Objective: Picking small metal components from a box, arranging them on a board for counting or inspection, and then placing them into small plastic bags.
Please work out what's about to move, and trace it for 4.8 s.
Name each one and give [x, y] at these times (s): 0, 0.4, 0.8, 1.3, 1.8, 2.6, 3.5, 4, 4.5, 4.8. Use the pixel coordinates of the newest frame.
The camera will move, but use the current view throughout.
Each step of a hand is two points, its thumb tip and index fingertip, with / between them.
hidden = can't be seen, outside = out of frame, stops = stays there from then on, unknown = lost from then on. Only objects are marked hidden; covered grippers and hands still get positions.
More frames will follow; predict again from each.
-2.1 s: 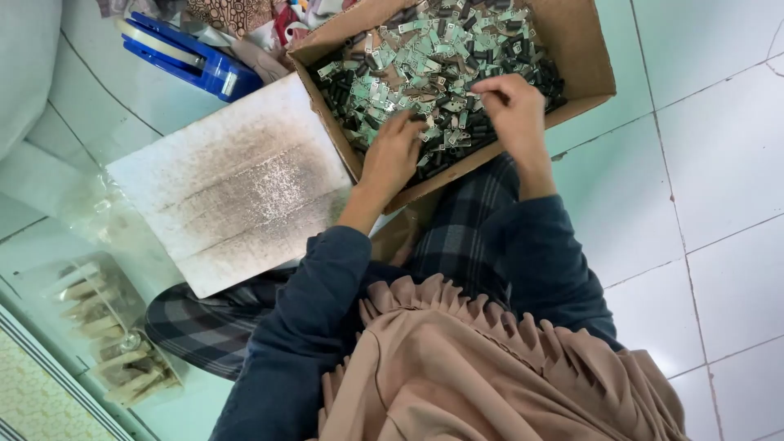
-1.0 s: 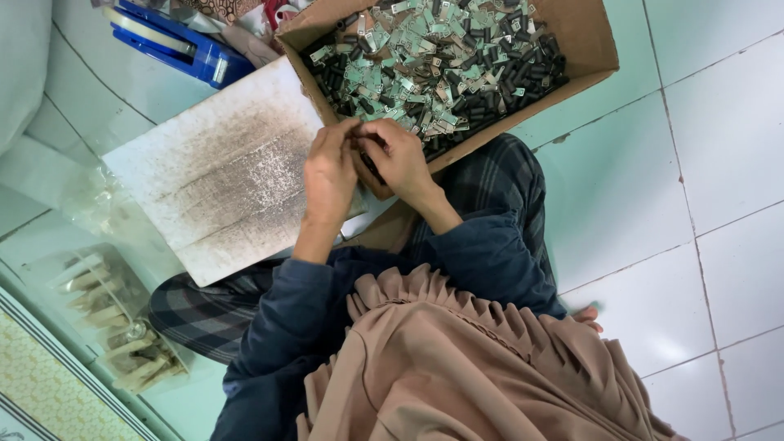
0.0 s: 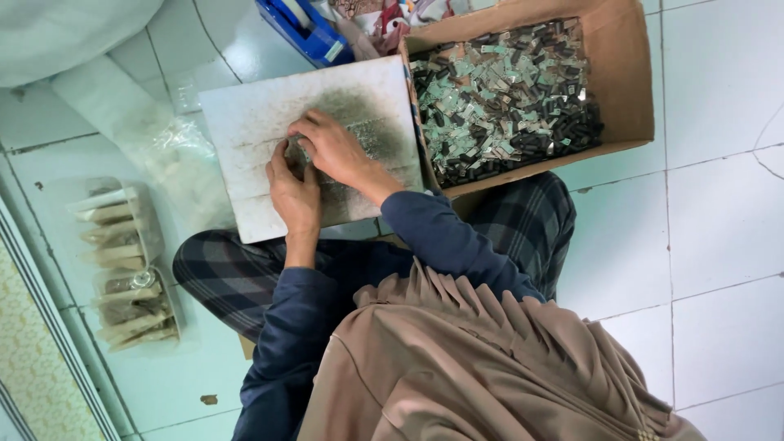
left hand: [311, 167]/[285, 143] [409, 129]/[417, 110] [458, 158]/[462, 144] [436, 91]/[454, 83] [421, 94]/[444, 85] [421, 91]/[442, 84] [415, 96]/[443, 85] [414, 100]/[445, 84] [413, 108]/[438, 90] [456, 139]/[462, 125]
right hand: [299, 138]/[289, 135] [418, 100]/[412, 91] [495, 128]/[490, 114] [456, 151]/[447, 102] [451, 126]/[449, 92] [492, 101]/[476, 85] [465, 116]/[466, 113] [466, 136]/[473, 127] [472, 136]/[476, 137] [473, 137]/[467, 131]

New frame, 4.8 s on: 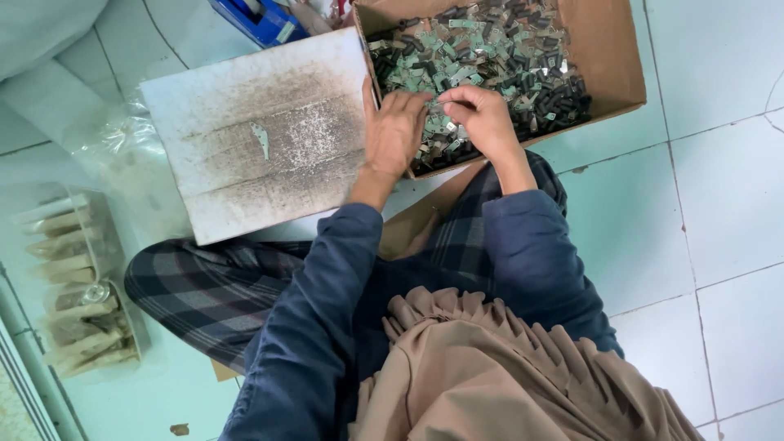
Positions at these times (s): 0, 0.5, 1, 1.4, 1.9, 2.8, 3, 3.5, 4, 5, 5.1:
flat tapered metal blade: [434, 100] [292, 120] [281, 128] stops
flat tapered metal blade: hidden hidden hidden hidden hidden [347, 115] [294, 121] stops
left hand: [428, 111]/[432, 94] [281, 158]/[275, 139] [291, 157]/[287, 138] [428, 134]/[449, 103] [429, 131]/[428, 125] [333, 142]/[335, 124] [290, 163]/[284, 145] [295, 166]/[285, 150] [448, 103]/[455, 90] [445, 99]/[443, 90] [445, 94]/[443, 88]
right hand: [446, 107]/[439, 100] [291, 123]/[279, 112] [298, 113]/[291, 97] [464, 93]/[462, 90] [455, 130]/[453, 117] [354, 113]/[344, 101] [291, 120]/[284, 109] [290, 118]/[283, 93] [476, 59]/[472, 51] [480, 93]/[476, 97] [478, 94]/[474, 96]

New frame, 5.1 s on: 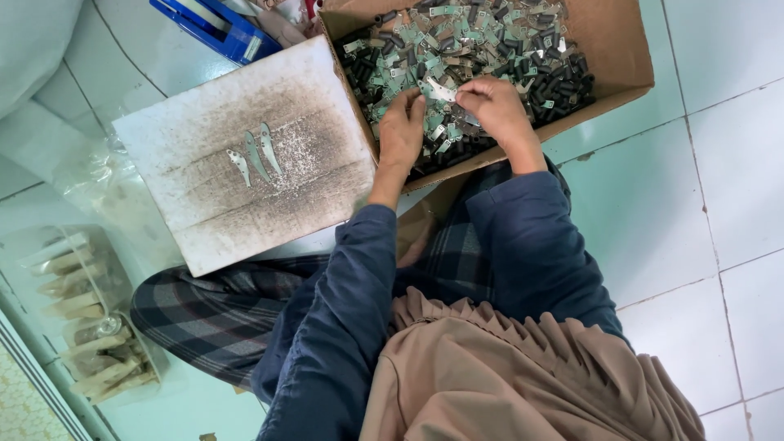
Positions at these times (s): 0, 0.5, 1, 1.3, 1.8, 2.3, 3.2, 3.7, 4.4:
flat tapered metal blade: [441, 91] [442, 81] [368, 112] [286, 150] [284, 144] stops
left hand: [422, 98]/[420, 89] [406, 99]/[406, 84] [356, 143]/[352, 133] [278, 183]/[267, 166] [288, 188]/[283, 168] [417, 148]/[422, 135] [283, 177]/[280, 144] [297, 168]/[295, 146] [406, 141]/[401, 137]
right hand: [457, 96]/[452, 98] [455, 86]/[458, 90] [361, 100]/[358, 98] [260, 140]/[263, 142] [268, 127]/[267, 121] [430, 127]/[433, 113] [294, 159]/[291, 140] [300, 161]/[295, 143] [435, 115]/[427, 108]

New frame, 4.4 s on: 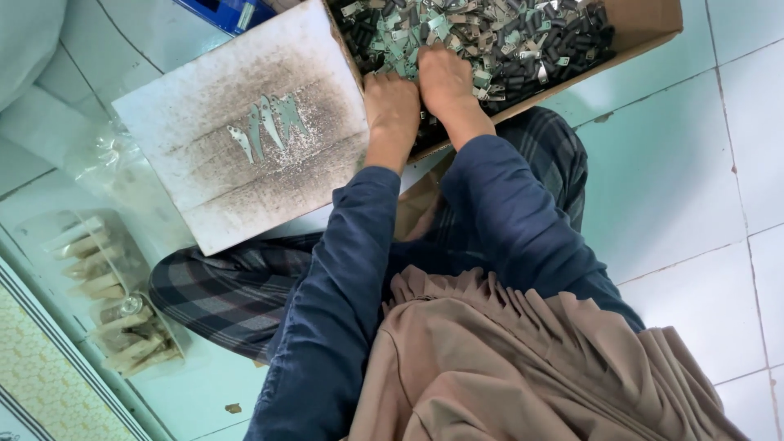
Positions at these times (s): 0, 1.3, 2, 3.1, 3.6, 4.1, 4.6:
flat tapered metal blade: hidden [306, 107] [256, 165] stops
flat tapered metal blade: hidden hidden hidden hidden hidden [359, 103] [268, 167]
left hand: [405, 100]/[399, 97] [300, 124]/[284, 102] [244, 173]/[223, 157] [396, 93]/[394, 80] [393, 88]/[394, 71] [352, 120]/[353, 120] [257, 210]/[252, 195]
right hand: [435, 71]/[426, 65] [314, 128]/[311, 126] [254, 178]/[256, 167] [439, 96]/[428, 98] [430, 69]/[420, 73] [356, 93]/[349, 82] [256, 155]/[250, 149]

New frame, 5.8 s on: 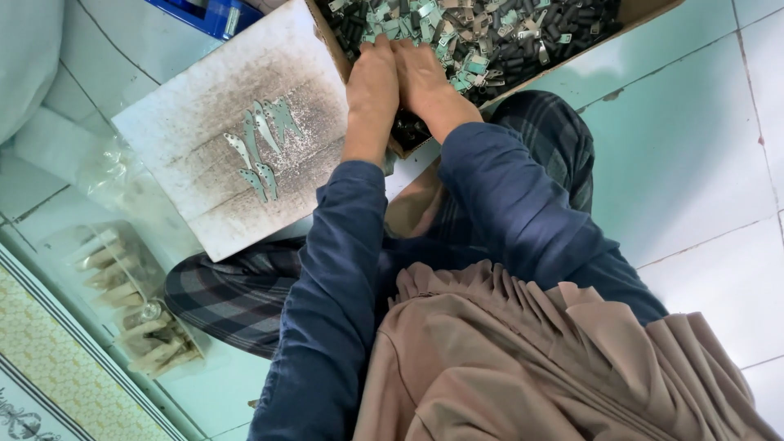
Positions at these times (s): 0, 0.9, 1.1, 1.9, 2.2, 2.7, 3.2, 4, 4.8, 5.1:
flat tapered metal blade: hidden [350, 68] [287, 137] [269, 162] stops
flat tapered metal blade: hidden hidden hidden hidden hidden hidden hidden [409, 50] [281, 159] [277, 160]
left hand: [380, 68]/[383, 43] [334, 78]/[335, 53] [263, 151]/[259, 130] [247, 192]/[247, 182] [300, 131]/[304, 115] [363, 87]/[367, 77] [367, 67]/[371, 73] [354, 51]/[372, 26] [274, 192]/[272, 184] [275, 208]/[260, 195]
right hand: [386, 75]/[381, 59] [346, 93]/[348, 90] [293, 159]/[288, 149] [260, 177]/[254, 162] [352, 78]/[347, 73] [417, 82]/[418, 89] [399, 87]/[389, 69] [405, 55]/[406, 60] [260, 169]/[270, 169] [261, 175]/[250, 159]

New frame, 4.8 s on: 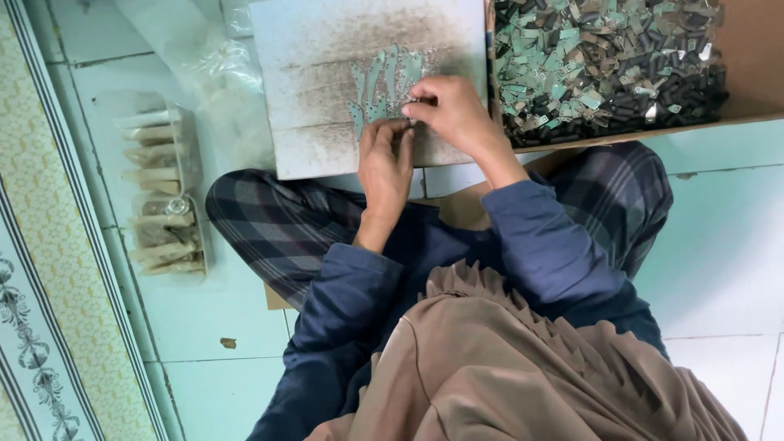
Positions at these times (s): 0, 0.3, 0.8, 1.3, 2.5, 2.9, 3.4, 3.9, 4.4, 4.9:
left hand: [408, 133]/[405, 126] [398, 149]/[392, 131] [468, 99]/[463, 79] [508, 79]/[516, 74] [426, 148]/[416, 120] [435, 150]/[424, 119] [574, 100]/[584, 84] [511, 94]/[525, 45] [536, 102]/[555, 69] [525, 86]/[532, 41]
right hand: [403, 108]/[413, 111] [392, 115]/[392, 96] [509, 53]/[510, 41] [543, 78]/[548, 68] [423, 102]/[420, 98] [419, 101]/[421, 94] [598, 27]/[595, 20] [554, 70]/[552, 16] [588, 82]/[578, 68] [613, 62]/[615, 48]

